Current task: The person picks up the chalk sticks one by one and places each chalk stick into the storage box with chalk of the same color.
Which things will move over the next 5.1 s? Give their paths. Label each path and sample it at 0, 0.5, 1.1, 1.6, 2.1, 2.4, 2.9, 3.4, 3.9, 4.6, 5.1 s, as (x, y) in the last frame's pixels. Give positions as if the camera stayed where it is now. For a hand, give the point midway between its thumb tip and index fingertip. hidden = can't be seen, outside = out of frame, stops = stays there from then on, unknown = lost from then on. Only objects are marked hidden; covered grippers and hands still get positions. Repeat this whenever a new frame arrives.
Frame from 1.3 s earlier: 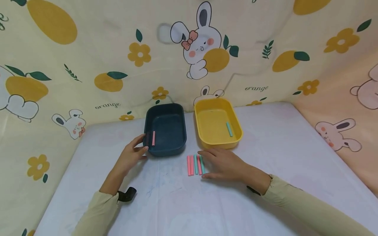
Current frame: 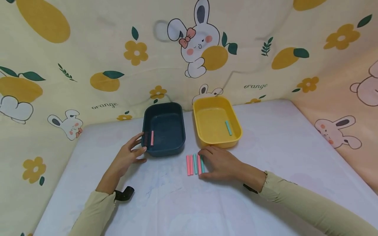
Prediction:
pink chalk stick: (199, 164) (199, 163) (194, 164) (189, 160) (183, 155) (180, 150) (173, 146) (167, 142) (163, 138) (155, 138) (155, 139)
right hand: (203, 165) (202, 164) (198, 164) (192, 160) (187, 155) (184, 150) (177, 147) (171, 141) (166, 138) (158, 138) (158, 139)

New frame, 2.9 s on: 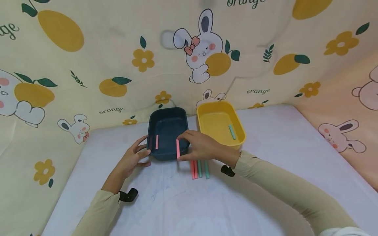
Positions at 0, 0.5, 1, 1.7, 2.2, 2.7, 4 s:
pink chalk stick: (178, 149) (172, 145) (167, 141) (160, 142) stops
right hand: (181, 150) (175, 145) (171, 141) (163, 141) (163, 143) (164, 141) (198, 166)

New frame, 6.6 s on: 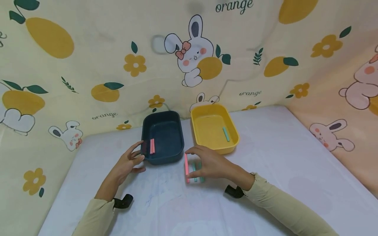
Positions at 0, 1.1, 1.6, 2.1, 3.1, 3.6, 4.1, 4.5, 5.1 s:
pink chalk stick: (186, 165) (178, 155) (176, 150) (173, 144) (163, 143) (157, 145) stops
right hand: (190, 165) (182, 155) (179, 149) (176, 143) (166, 143) (160, 145) (158, 146) (157, 146) (156, 141)

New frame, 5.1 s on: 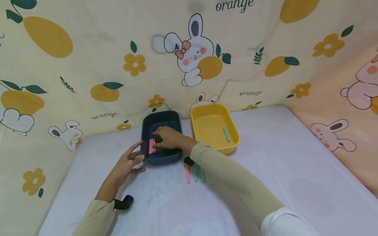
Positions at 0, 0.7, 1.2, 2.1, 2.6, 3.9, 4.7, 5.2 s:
pink chalk stick: (187, 173) (187, 173) (187, 173) (187, 173) (187, 173) (186, 171) (179, 168) (171, 173)
right hand: (156, 141) (168, 145) (181, 150) (190, 168) (190, 173) (189, 170) (182, 169) (174, 173)

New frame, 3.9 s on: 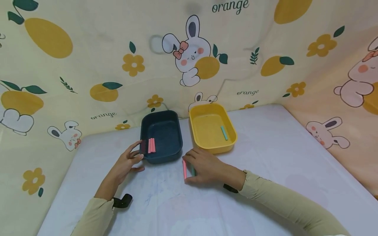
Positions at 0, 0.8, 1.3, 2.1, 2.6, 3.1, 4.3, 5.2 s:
pink chalk stick: (184, 170) (177, 167) (169, 171) (161, 173) (158, 168) (156, 163) (160, 146) (158, 144)
right hand: (187, 169) (181, 167) (173, 171) (165, 172) (161, 168) (160, 163) (163, 146) (160, 143)

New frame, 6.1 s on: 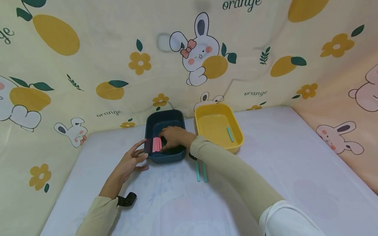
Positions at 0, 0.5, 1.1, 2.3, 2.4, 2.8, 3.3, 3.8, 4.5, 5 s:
left hand: (150, 146) (151, 147) (151, 147) (151, 147) (151, 147) (150, 146) (169, 149) (186, 158) (205, 169) (209, 171)
right hand: (163, 144) (162, 142) (180, 145) (241, 136) stops

